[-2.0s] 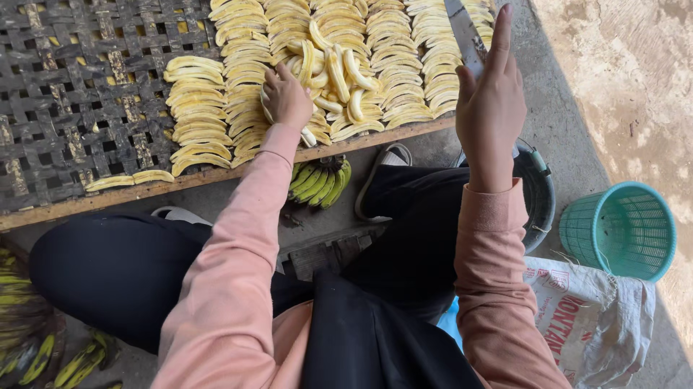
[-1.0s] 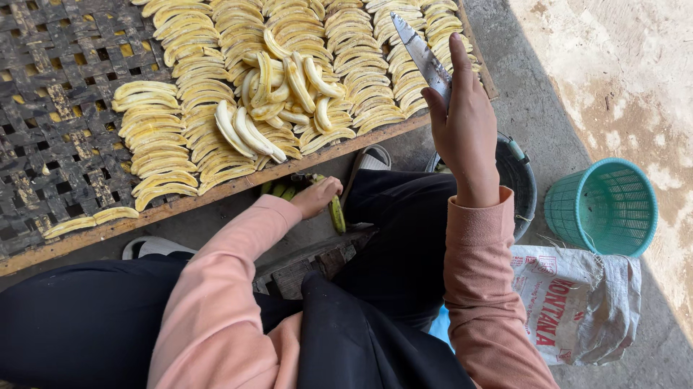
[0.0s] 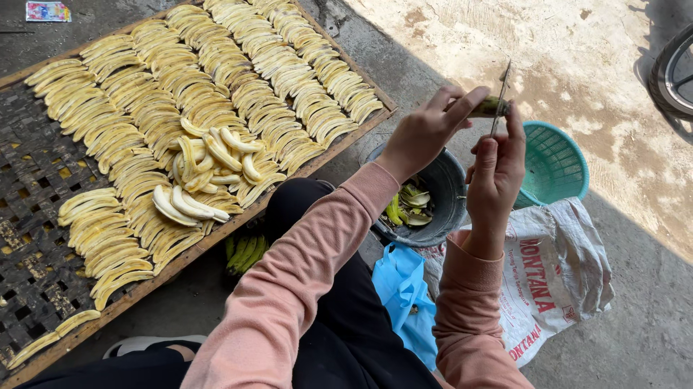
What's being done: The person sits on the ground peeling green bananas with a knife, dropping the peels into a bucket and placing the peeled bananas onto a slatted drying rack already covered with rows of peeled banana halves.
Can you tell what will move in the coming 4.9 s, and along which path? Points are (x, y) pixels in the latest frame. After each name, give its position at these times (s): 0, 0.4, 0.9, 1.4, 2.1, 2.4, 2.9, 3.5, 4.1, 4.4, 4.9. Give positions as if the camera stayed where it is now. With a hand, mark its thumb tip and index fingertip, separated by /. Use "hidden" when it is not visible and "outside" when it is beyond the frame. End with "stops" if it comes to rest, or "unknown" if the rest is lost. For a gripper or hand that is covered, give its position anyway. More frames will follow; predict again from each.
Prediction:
kitchen knife: (495, 124) (485, 130) (434, 194) (474, 132) (465, 127) (466, 131) (469, 127) (524, 128) (377, 147) (372, 142) (374, 134)
green banana: (479, 107) (459, 130) (385, 87) (419, 111) (425, 140) (428, 144) (411, 125) (387, 128) (361, 117) (356, 117) (374, 131)
left hand: (470, 125)/(482, 89) (446, 131)/(464, 115) (389, 84)/(366, 67) (420, 110)/(423, 105) (426, 128)/(432, 130) (423, 148)/(420, 121) (411, 121)/(397, 91) (396, 104)/(405, 101) (339, 86)/(358, 78) (329, 89)/(347, 82) (352, 100)/(371, 103)
right hand: (488, 140)/(514, 109) (490, 134)/(472, 129) (446, 174)/(433, 181) (464, 126)/(462, 127) (446, 126)/(437, 126) (449, 128)/(443, 133) (447, 133)/(437, 128) (494, 124)/(494, 125) (386, 172)/(384, 143) (382, 171)/(382, 143) (378, 156)/(380, 128)

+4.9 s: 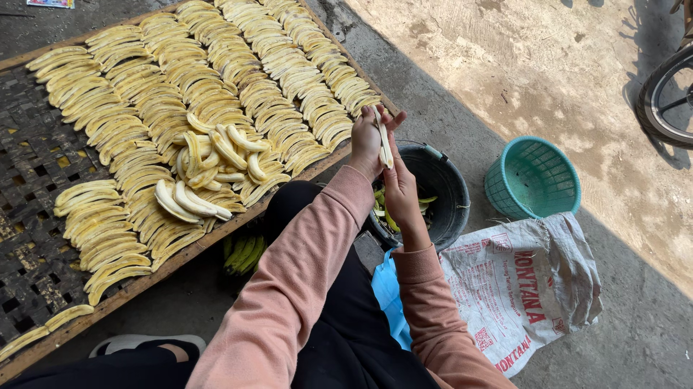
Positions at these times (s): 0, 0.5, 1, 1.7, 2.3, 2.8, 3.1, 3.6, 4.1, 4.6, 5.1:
kitchen knife: (383, 140) (316, 118) (211, 138) (282, 68) (295, 72) (415, 142) (508, 134) (480, 141) (460, 183) (477, 140) (514, 137)
green banana: (382, 138) (323, 126) (206, 147) (177, 196) stops
green banana: hidden hidden hidden hidden (282, 210) (354, 134) (492, 111) (469, 134) (444, 119) (430, 117) (446, 153)
left hand: (362, 107)/(381, 111) (301, 98)/(314, 92) (193, 122)/(192, 108) (305, 223)/(308, 220) (288, 216)/(280, 202) (350, 144)/(342, 117) (485, 117)/(498, 86) (462, 143)/(470, 119) (448, 115)/(450, 96) (435, 121)/(424, 109) (440, 159)/(450, 155)
right hand: (386, 162)/(390, 135) (324, 131)/(315, 105) (214, 146)/(184, 102) (284, 88)/(296, 30) (295, 91)/(313, 34) (414, 152)/(436, 109) (498, 156)/(532, 123) (474, 153)/(492, 134) (473, 168)/(457, 171) (448, 143)/(455, 133) (504, 142)/(505, 142)

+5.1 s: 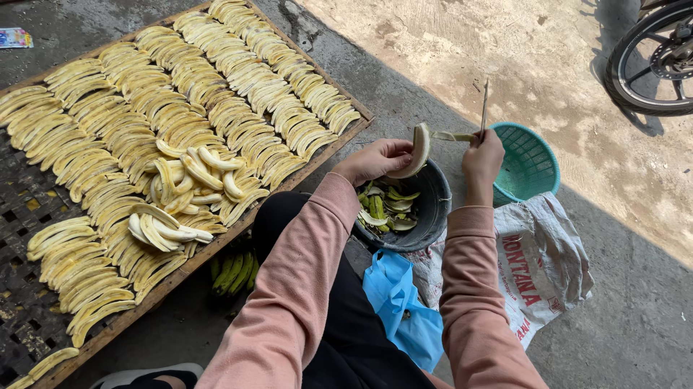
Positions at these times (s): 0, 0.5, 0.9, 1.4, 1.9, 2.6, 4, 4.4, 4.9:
kitchen knife: (483, 128) (440, 137) (463, 124) (384, 163) (360, 159) (361, 151) (342, 135) (323, 121) (235, 107)
green banana: (418, 151) (410, 149) (397, 163) (355, 132) (342, 129) (356, 135) (344, 135) (319, 124) (169, 171)
left hand: (413, 158)/(422, 152) (408, 142)/(400, 132) (409, 171)/(409, 139) (337, 107)/(354, 100) (322, 108)/(338, 103) (335, 107)/(349, 111) (334, 113)/(345, 104) (294, 99)/(310, 82) (167, 148)/(158, 141)
right hand: (474, 134)/(475, 134) (428, 131)/(421, 134) (451, 117)/(444, 124) (391, 180)/(386, 152) (372, 174)/(367, 150) (367, 164)/(367, 137) (347, 149)/(346, 118) (324, 134)/(323, 100) (247, 118)/(217, 74)

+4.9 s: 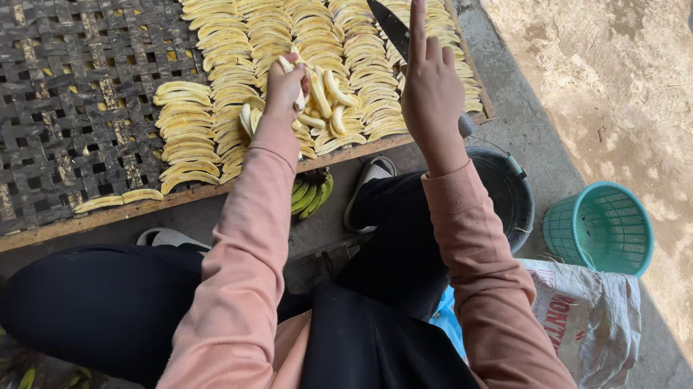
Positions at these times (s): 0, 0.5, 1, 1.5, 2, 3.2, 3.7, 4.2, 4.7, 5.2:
kitchen knife: (409, 49) (438, 58) (414, 57) (489, 90) (658, 182) (530, 189) (550, 179) (625, 159) (596, 172) (586, 165)
green banana: (295, 82) (244, 106) stops
green banana: hidden hidden (326, 178) (357, 174) (661, 153) (547, 116) (524, 98) (546, 137) (552, 161) (536, 158)
left hand: (307, 60)/(300, 49) (345, 215)/(346, 215) (334, 195)/(338, 190) (365, 179)/(358, 164) (631, 145)/(692, 132) (547, 113)/(562, 81) (524, 99)/(509, 72) (548, 142)/(559, 131) (548, 151)/(553, 159) (542, 151)/(541, 137)
right hand: (408, 65)/(421, 8) (430, 79)/(472, 26) (408, 84)/(443, 20) (480, 113)/(532, 65) (643, 195)/outside (534, 185)/(547, 188) (530, 173)/(542, 170) (613, 155)/(607, 158) (591, 165)/(585, 155) (569, 154)/(559, 161)

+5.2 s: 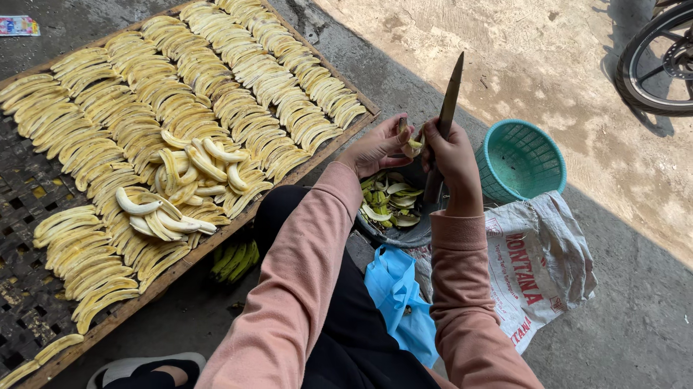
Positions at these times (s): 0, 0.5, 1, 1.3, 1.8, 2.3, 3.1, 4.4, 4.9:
kitchen knife: (444, 128) (517, 118) (441, 126) (453, 139) (447, 155) (366, 155) (366, 137) (287, 94) (298, 92)
green banana: (407, 138) (390, 142) (407, 122) (411, 124) (357, 115) (348, 121) (364, 137) (162, 201) (162, 201)
left hand: (406, 131)/(407, 117) (399, 147)/(394, 118) (403, 118)/(407, 115) (409, 122)/(412, 117) (337, 88)/(344, 83) (317, 94)/(335, 82) (341, 104)/(358, 106) (290, 243)/(295, 238) (270, 230)/(272, 217)
right hand: (427, 124)/(424, 133) (503, 105)/(499, 111) (415, 126)/(419, 125) (433, 133)/(438, 126) (429, 156)/(446, 142) (372, 173)/(371, 143) (372, 156)/(370, 129) (293, 112)/(288, 63) (301, 110)/(301, 64)

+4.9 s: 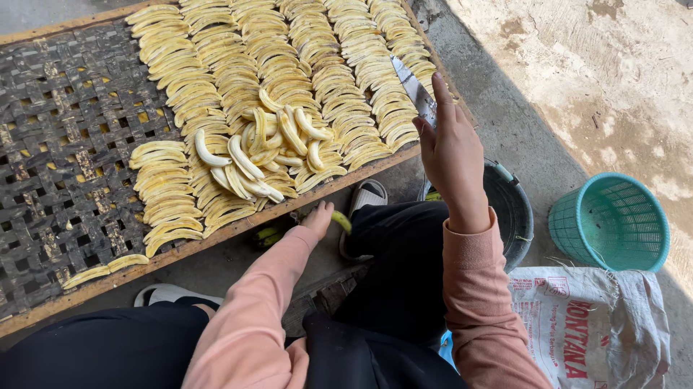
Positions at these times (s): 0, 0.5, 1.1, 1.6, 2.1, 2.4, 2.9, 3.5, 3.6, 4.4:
kitchen knife: (422, 103) (516, 193) (598, 205) (595, 205) (527, 209) (564, 194) (545, 213) (582, 203) (576, 202) (570, 180)
green banana: (338, 219) (401, 156) (582, 185) (570, 195) (525, 148) (553, 168) (537, 152) (528, 142) (523, 144) (525, 174)
left hand: (327, 217)/(333, 205) (415, 161)/(419, 152) (581, 198)/(598, 169) (558, 187)/(585, 178) (538, 143)/(537, 112) (549, 166)/(565, 144) (537, 153)/(548, 138) (520, 140)/(519, 126) (512, 135)/(519, 131) (518, 164)/(524, 167)
right hand: (416, 121)/(439, 74) (515, 200)/(555, 152) (585, 217)/(633, 190) (616, 207)/(584, 194) (534, 197)/(536, 201) (564, 216)/(589, 171) (574, 201)/(552, 193) (559, 187)/(561, 176) (552, 183)/(554, 180) (559, 169)/(544, 156)

